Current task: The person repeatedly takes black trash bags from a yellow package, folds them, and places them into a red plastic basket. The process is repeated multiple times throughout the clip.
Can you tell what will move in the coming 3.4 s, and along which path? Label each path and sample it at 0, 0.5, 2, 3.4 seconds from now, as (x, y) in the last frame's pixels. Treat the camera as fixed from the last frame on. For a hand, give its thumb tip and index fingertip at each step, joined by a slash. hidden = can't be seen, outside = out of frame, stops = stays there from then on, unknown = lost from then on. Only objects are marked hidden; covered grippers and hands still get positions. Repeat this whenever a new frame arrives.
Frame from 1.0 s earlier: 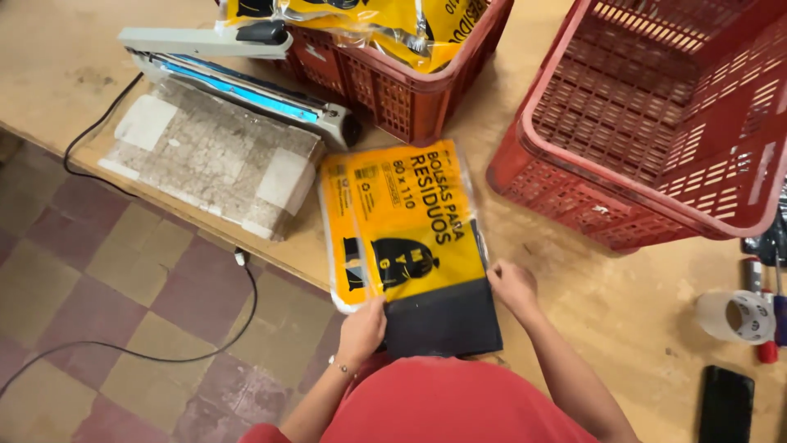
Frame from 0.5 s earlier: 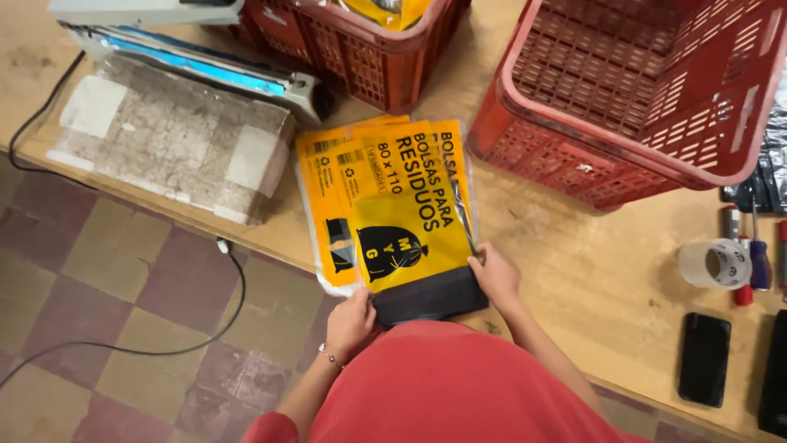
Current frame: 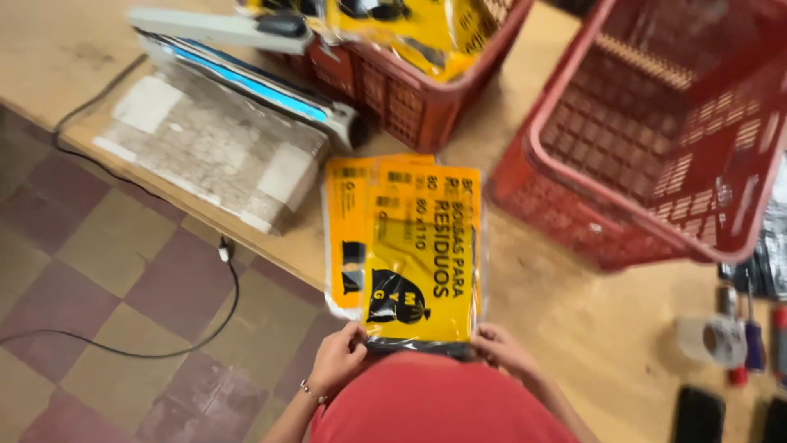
yellow printed plastic package: (424, 271) (454, 266) hidden hidden
stack of empty yellow packages: (363, 228) (363, 228) (389, 234) (422, 264)
left hand: (359, 347)/(361, 342) (402, 297)/(417, 272) (363, 274)/(333, 242) (370, 282)/(358, 269)
right hand: (469, 337)/(475, 344) (480, 312)/(468, 302) (424, 251)/(442, 226) (455, 263)/(472, 245)

